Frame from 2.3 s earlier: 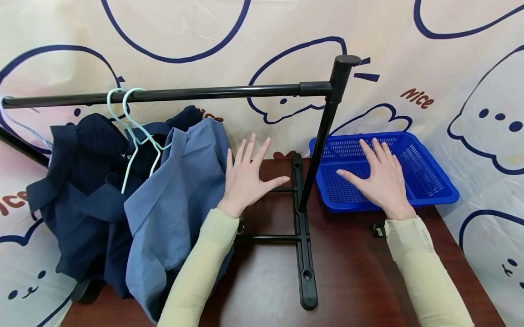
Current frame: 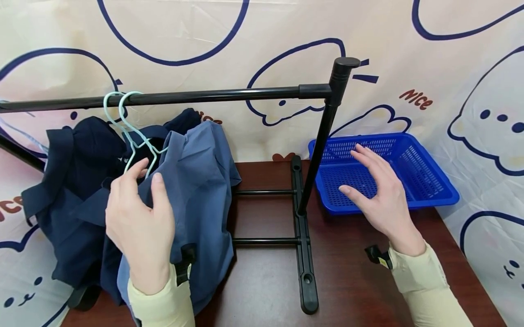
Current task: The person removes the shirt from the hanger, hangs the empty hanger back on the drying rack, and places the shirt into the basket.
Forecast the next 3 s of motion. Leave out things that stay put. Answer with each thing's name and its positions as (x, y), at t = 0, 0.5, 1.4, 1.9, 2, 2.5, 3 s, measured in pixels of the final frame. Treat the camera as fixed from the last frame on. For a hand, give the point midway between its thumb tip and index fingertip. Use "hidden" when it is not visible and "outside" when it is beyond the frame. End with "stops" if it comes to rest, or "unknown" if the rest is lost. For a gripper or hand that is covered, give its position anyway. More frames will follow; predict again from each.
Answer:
gray-blue collared shirt: (195, 207) (193, 207) (200, 208) (211, 219) (213, 221) (223, 229) (250, 232)
mint green clothes hanger: (152, 152) (152, 151) (158, 150) (174, 172) (178, 176) (207, 192) (250, 194)
left hand: (145, 167) (141, 166) (141, 167) (149, 182) (153, 184) (179, 193) (225, 194)
right hand: (340, 169) (334, 175) (329, 178) (324, 174) (325, 175) (315, 188) (321, 207)

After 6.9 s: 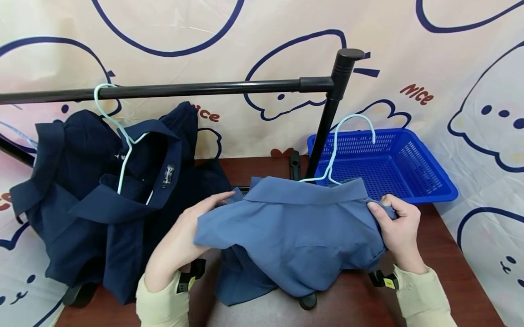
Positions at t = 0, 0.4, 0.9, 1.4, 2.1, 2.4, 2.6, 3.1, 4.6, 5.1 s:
gray-blue collared shirt: (295, 234) (293, 234) (293, 241) (294, 244) (294, 249) (293, 250) (292, 250) (292, 251) (304, 244) (304, 243)
mint green clothes hanger: (327, 178) (324, 178) (297, 189) (295, 190) (300, 199) (308, 202) (313, 206) (312, 212) (348, 191) (353, 188)
left hand: (222, 210) (198, 182) (250, 197) (254, 203) (257, 213) (265, 217) (270, 219) (268, 219) (247, 231) (246, 230)
right hand: (375, 211) (373, 211) (358, 215) (341, 204) (330, 206) (322, 200) (319, 202) (314, 211) (349, 197) (353, 195)

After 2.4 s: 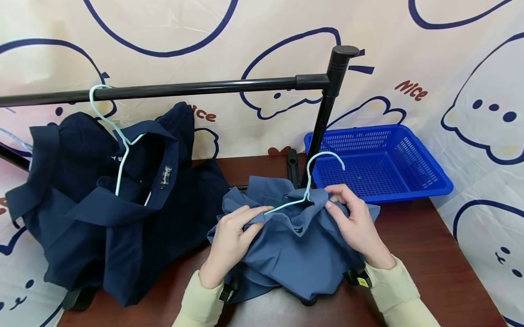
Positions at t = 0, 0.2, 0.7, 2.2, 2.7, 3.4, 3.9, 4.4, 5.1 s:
gray-blue collared shirt: (292, 247) (292, 247) (292, 248) (303, 241) (303, 240) (307, 237) (308, 237) (308, 232) (305, 233)
mint green clothes hanger: (306, 200) (311, 204) (311, 209) (346, 188) (350, 185) (356, 180) (358, 178) (360, 170) (346, 171)
left hand: (264, 215) (269, 217) (267, 218) (247, 229) (246, 229) (248, 233) (249, 228) (259, 225) (272, 225)
right hand: (321, 197) (317, 199) (312, 208) (347, 194) (351, 191) (356, 188) (360, 188) (364, 173) (349, 174)

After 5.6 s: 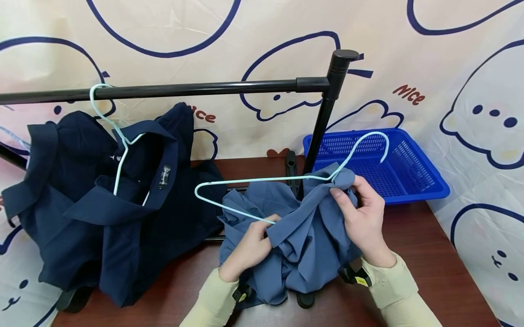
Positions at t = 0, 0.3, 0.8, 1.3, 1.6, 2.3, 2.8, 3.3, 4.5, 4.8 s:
gray-blue collared shirt: (296, 240) (291, 240) (287, 242) (288, 243) (286, 245) (287, 246) (288, 247) (287, 245) (283, 246) (283, 245)
mint green clothes hanger: (327, 180) (325, 180) (320, 182) (300, 189) (288, 193) (280, 197) (274, 199) (257, 196) (224, 192) (213, 187)
left hand: (280, 226) (252, 204) (193, 182) (229, 190) (260, 193) (278, 190) (271, 190) (255, 186) (219, 176) (208, 173)
right hand: (331, 186) (329, 188) (321, 190) (305, 196) (295, 200) (287, 205) (292, 208) (302, 207) (323, 200) (328, 200)

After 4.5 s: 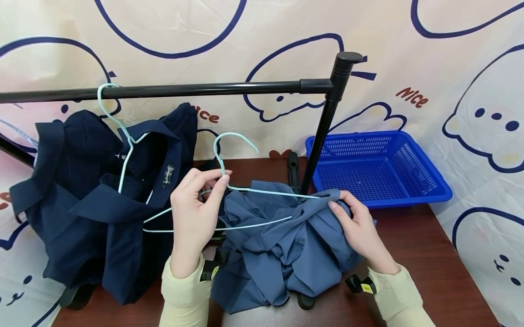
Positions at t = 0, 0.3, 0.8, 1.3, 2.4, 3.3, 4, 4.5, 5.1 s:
mint green clothes hanger: (228, 191) (217, 186) (205, 182) (195, 181) (194, 171) (179, 156) (163, 132) (173, 143) (179, 146)
left hand: (222, 176) (211, 173) (196, 169) (185, 170) (182, 161) (164, 145) (146, 116) (155, 123) (155, 130)
right hand: (325, 201) (330, 201) (313, 209) (290, 224) (307, 166) (254, 89) (253, 86) stops

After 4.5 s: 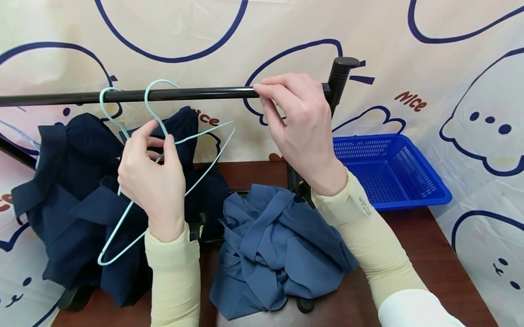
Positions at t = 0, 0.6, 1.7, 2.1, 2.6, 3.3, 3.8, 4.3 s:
gray-blue collared shirt: (277, 250) (277, 250) (277, 250) (277, 250) (277, 250) (279, 244) (279, 246) (278, 237)
left hand: (156, 126) (156, 133) (246, 183) (270, 221) (269, 246) (267, 236) (269, 235) (266, 225)
right hand: (251, 89) (251, 89) (253, 91) (262, 139) (280, 239) (288, 248) (285, 248) (297, 232)

